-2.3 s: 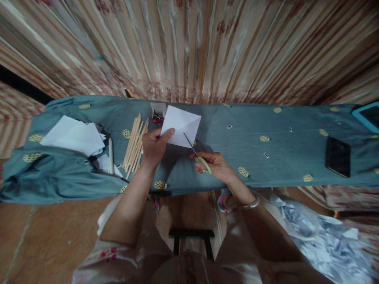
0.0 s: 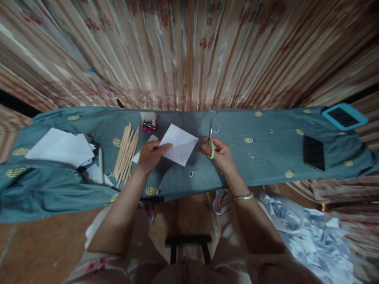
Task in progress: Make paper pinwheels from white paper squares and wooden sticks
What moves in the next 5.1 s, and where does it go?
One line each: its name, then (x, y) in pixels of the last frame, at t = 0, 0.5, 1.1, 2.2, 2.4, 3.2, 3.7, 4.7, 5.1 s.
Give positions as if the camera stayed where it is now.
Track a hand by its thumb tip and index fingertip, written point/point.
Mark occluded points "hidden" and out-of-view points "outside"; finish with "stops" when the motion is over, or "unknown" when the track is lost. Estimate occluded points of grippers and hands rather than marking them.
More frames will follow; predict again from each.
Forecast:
white paper square with diagonal creases: (178, 144) (184, 154) (182, 140) (161, 131) (164, 132) (166, 133) (167, 133) stops
scissors with light green handles: (210, 140) (206, 144) (205, 141) (187, 162) stops
left hand: (173, 145)/(170, 148) (180, 152)/(176, 155) (186, 152)/(185, 147) (168, 138)/(166, 146) (171, 140)/(167, 151) (173, 141)/(169, 152) stops
right hand: (201, 146)/(203, 142) (196, 155)/(199, 146) (192, 147)/(199, 142) (181, 170)/(181, 166) stops

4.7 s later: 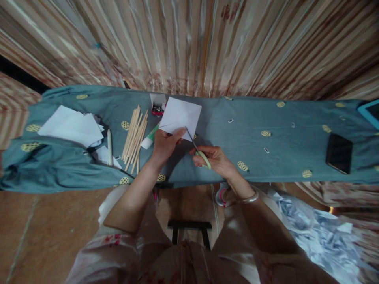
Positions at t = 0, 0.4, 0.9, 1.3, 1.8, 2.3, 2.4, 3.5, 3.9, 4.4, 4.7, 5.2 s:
white paper square with diagonal creases: (181, 119) (180, 118) (182, 120) (183, 121) (182, 121) (183, 121) (183, 121) (171, 114) (184, 121) (201, 135) (199, 133) (199, 126)
scissors with light green handles: (197, 150) (197, 149) (197, 149) (197, 148) (197, 149) (197, 148) (197, 148) (200, 149) (218, 134) (228, 130) (224, 132) (223, 132)
left hand: (186, 129)/(181, 138) (185, 129)/(180, 137) (186, 130)/(181, 138) (187, 131)/(182, 138) (187, 130)/(182, 139) (187, 131)/(183, 138) (187, 131)/(182, 138) (180, 125)/(174, 135) (189, 133)/(183, 137) (198, 145)/(193, 149) (192, 134)/(187, 143) (200, 135)/(203, 144)
right hand: (191, 161)/(191, 155) (191, 161)/(191, 155) (190, 161)/(191, 155) (190, 159)/(191, 154) (190, 160)/(191, 154) (190, 162)/(192, 154) (190, 161)/(191, 155) (193, 161)/(195, 154) (209, 138)/(207, 139) (215, 133)/(218, 132) (210, 138)/(215, 133) (207, 136)/(213, 134)

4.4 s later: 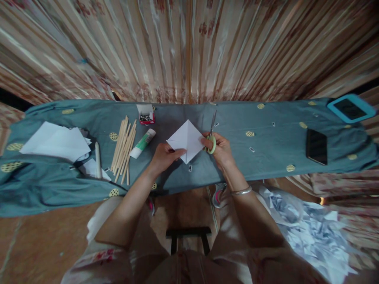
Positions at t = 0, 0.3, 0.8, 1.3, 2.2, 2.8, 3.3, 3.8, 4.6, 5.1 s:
white paper square with diagonal creases: (187, 141) (186, 139) (185, 133) (175, 130) (168, 127) (169, 127) (168, 127) (168, 128) (170, 128) (171, 129)
scissors with light green handles: (211, 135) (208, 137) (207, 137) (198, 141) (188, 156) stops
left hand: (186, 151)/(181, 156) (179, 140)/(175, 150) (186, 141)/(190, 150) (167, 133)/(173, 135) (160, 132)/(167, 132) (160, 133)/(167, 133) (160, 133)/(166, 133) (159, 134)/(167, 133) (161, 133)/(168, 134) (162, 135)/(168, 134)
right hand: (199, 139)/(203, 137) (195, 143)/(201, 138) (193, 141)/(199, 139) (184, 147)/(190, 145) (182, 164)/(183, 165) (180, 165)/(183, 165) stops

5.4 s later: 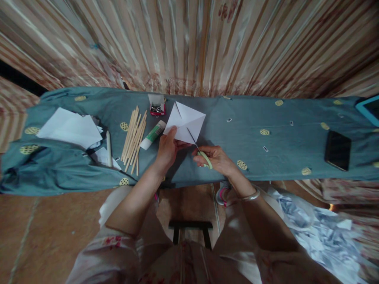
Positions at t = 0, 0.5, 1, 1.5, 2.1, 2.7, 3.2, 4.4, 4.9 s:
white paper square with diagonal creases: (185, 123) (184, 123) (183, 123) (179, 120) (184, 125) (196, 135) (198, 136) (206, 136) (215, 128)
scissors with light green handles: (199, 150) (199, 150) (199, 150) (199, 152) (216, 135) (223, 129) (227, 128) (237, 126) (248, 124)
left hand: (175, 128)/(183, 129) (175, 127)/(182, 128) (175, 127)/(182, 127) (170, 125)/(176, 126) (176, 125)/(178, 126) (194, 135)/(192, 137) (194, 137)/(191, 133) (193, 141)/(191, 142) (185, 135)/(183, 137)
right hand: (191, 162)/(194, 157) (191, 162)/(194, 157) (190, 161)/(194, 157) (191, 163)/(195, 161) (209, 140)/(209, 143) (210, 136)/(213, 133) (211, 135)/(216, 131) (221, 133)/(226, 129) (231, 129)/(236, 125)

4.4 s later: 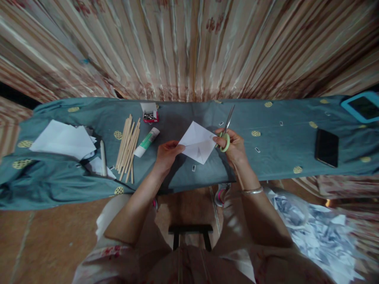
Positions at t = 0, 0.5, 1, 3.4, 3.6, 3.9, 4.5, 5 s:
white paper square with diagonal creases: (198, 142) (207, 134) (191, 130) (171, 130) stops
scissors with light green handles: (226, 131) (237, 128) (220, 133) (192, 158) stops
left hand: (185, 147)/(184, 148) (177, 142)/(176, 143) (198, 151)/(195, 142) (169, 135)/(169, 135) unknown
right hand: (211, 138)/(216, 133) (221, 134)/(226, 130) (205, 136)/(210, 134) (184, 166)/(188, 167) stops

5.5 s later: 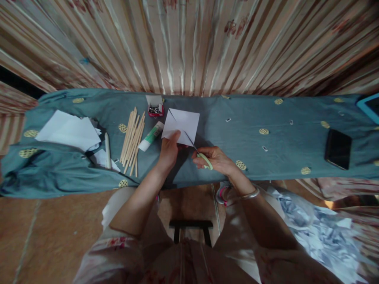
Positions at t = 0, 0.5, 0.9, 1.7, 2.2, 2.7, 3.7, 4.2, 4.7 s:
white paper square with diagonal creases: (180, 127) (181, 127) (181, 127) (182, 127) (183, 127) (180, 127) (203, 153) (204, 154) (201, 154)
scissors with light green handles: (198, 152) (198, 152) (199, 152) (199, 151) (199, 152) (214, 156) (242, 137) (246, 139) (246, 139)
right hand: (191, 164)/(195, 161) (191, 163)/(195, 161) (191, 164)/(195, 160) (191, 162)/(195, 160) (191, 164)/(195, 160) (206, 160)/(211, 152) (248, 144)/(248, 139) (209, 148)/(210, 139) (207, 152)/(208, 139)

